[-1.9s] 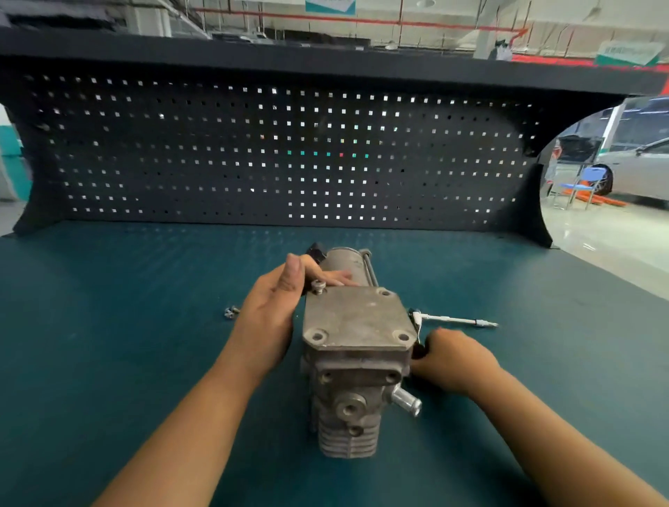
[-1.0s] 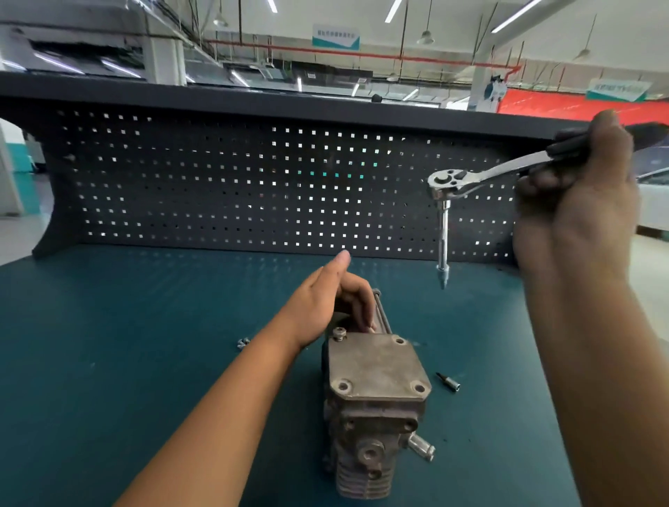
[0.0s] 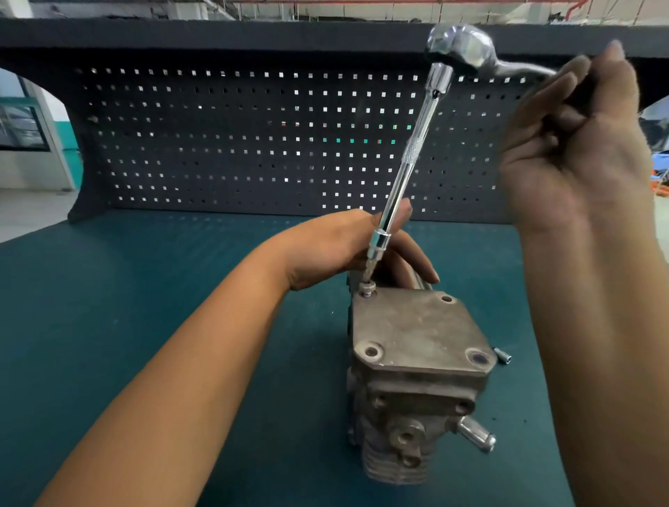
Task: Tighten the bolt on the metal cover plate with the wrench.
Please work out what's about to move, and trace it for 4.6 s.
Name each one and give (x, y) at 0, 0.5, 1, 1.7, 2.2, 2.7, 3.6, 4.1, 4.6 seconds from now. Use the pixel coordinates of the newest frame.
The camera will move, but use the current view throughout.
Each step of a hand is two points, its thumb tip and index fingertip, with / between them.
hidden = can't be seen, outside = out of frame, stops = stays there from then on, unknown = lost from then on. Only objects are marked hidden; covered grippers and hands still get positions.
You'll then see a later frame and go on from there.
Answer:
chrome ratchet wrench with black grip and extension: (500, 69) hidden hidden hidden (477, 38) hidden hidden hidden (478, 43)

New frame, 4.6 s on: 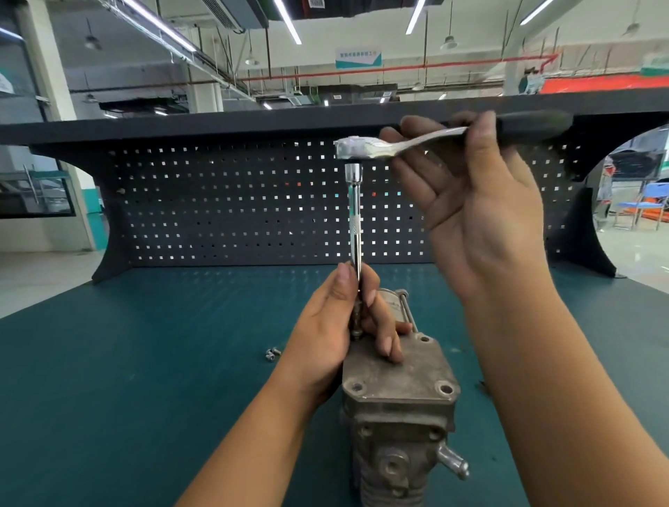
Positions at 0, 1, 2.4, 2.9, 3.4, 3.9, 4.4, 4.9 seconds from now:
chrome ratchet wrench with black grip and extension: (413, 142) (384, 148) (417, 149) (417, 149) (404, 161) (245, 156) (357, 149) (417, 159)
left hand: (347, 267)/(369, 303) (350, 262)/(377, 298) (349, 266)/(374, 309) (352, 269)/(370, 304) (361, 280)/(381, 308) (370, 299)/(378, 311) (368, 291)/(375, 316) (370, 269)/(377, 314)
right hand: (471, 121)/(451, 127) (398, 129)/(444, 100) (460, 126)/(470, 134) (452, 127)/(454, 130) (397, 144)/(407, 150) (279, 151)/(253, 121) (221, 34)/(259, 89) (471, 144)/(446, 138)

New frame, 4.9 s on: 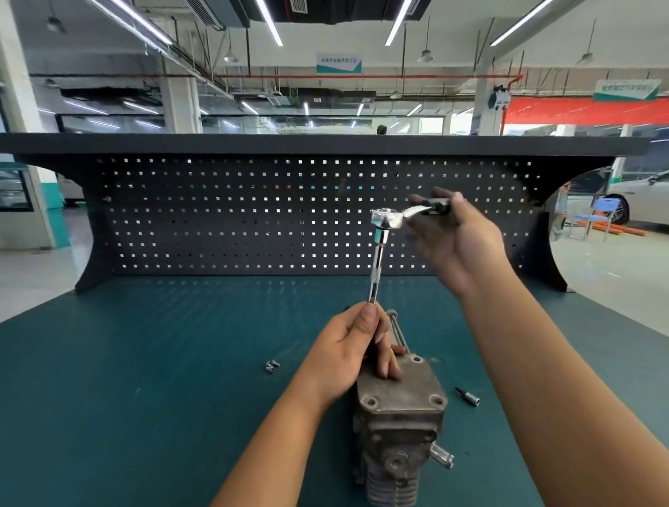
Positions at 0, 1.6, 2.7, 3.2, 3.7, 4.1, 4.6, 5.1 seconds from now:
chrome ratchet wrench with black grip and extension: (412, 211) (424, 219) (397, 220) (409, 219) (422, 217) (406, 211) (401, 209) (394, 205)
left hand: (374, 302)/(379, 338) (369, 302)/(375, 334) (369, 298)/(387, 312) unknown
right hand: (452, 197)/(433, 192) (567, 241)/(565, 207) unknown

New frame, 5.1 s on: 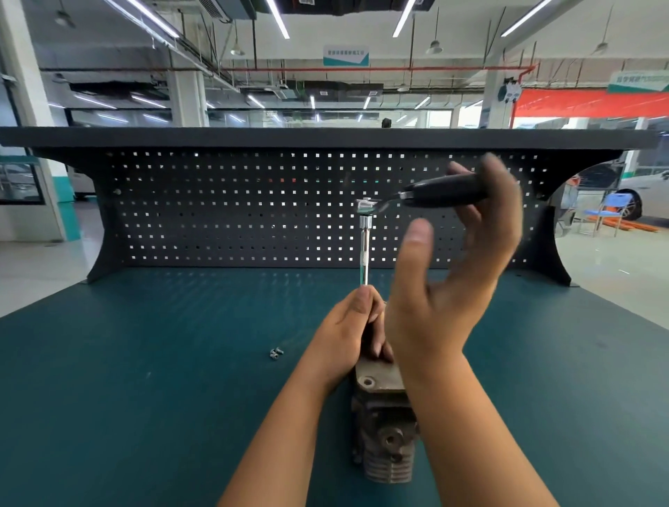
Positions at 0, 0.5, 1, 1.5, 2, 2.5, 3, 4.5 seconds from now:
chrome ratchet wrench with black grip and extension: (395, 197) (407, 210) (404, 213) (408, 209) (419, 212) (418, 210) (416, 207) (422, 209)
right hand: (418, 214)/(480, 157) (443, 211)/(436, 211) (419, 218)/(431, 187) (512, 207)/(497, 181) (487, 212)/(474, 200) (353, 236)/(341, 183) (509, 225)/(545, 174) (500, 225)/(532, 193)

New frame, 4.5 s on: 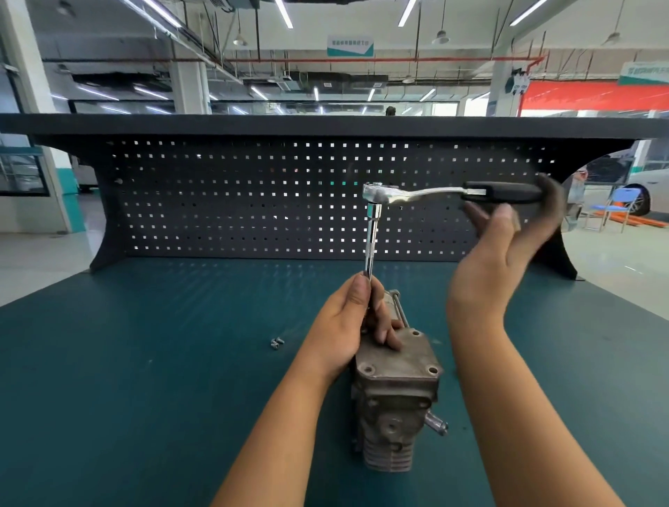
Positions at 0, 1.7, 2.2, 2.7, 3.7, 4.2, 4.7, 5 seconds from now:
chrome ratchet wrench with black grip and extension: (420, 193) (405, 192) (414, 193) (401, 193) (409, 193) (355, 211) (414, 197) (406, 190)
left hand: (366, 276)/(378, 308) (369, 276)/(377, 304) (367, 274)/(384, 299) (375, 278)/(392, 293) (367, 274)/(384, 301) (371, 301)/(375, 292) (365, 277)/(378, 300) (364, 275)/(380, 293)
right hand: (501, 210)/(535, 177) (439, 181)/(421, 189) (501, 182)/(472, 161) (471, 197)/(429, 179) (549, 184)/(474, 172) (335, 205)/(346, 182) (486, 190)/(448, 184) (507, 177)/(439, 171)

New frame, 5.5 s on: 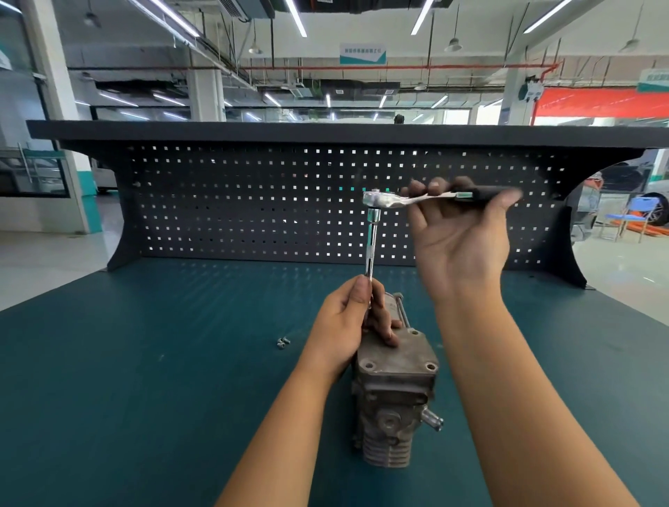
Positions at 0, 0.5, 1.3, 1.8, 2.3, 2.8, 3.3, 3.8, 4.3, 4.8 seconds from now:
chrome ratchet wrench with black grip and extension: (416, 199) (391, 210) (394, 194) (418, 199) (394, 198) (414, 198) (418, 179) (486, 348) (453, 369) (450, 367)
left hand: (367, 276)/(383, 302) (367, 278)/(380, 297) (362, 272)/(381, 288) (370, 274)/(379, 302) (362, 275)/(381, 297) (368, 273)/(379, 305) (363, 277)/(377, 315) (405, 381)/(399, 308) (382, 387)/(379, 319) (386, 383)/(378, 317)
right hand: (509, 187)/(454, 184) (356, 207)/(368, 196) (423, 185)/(409, 176) (499, 185)/(449, 185) (427, 185)/(419, 183) (496, 182)/(453, 186) (517, 151)/(466, 155) (459, 273)/(453, 295) (403, 387)/(402, 340) (400, 387)/(404, 337)

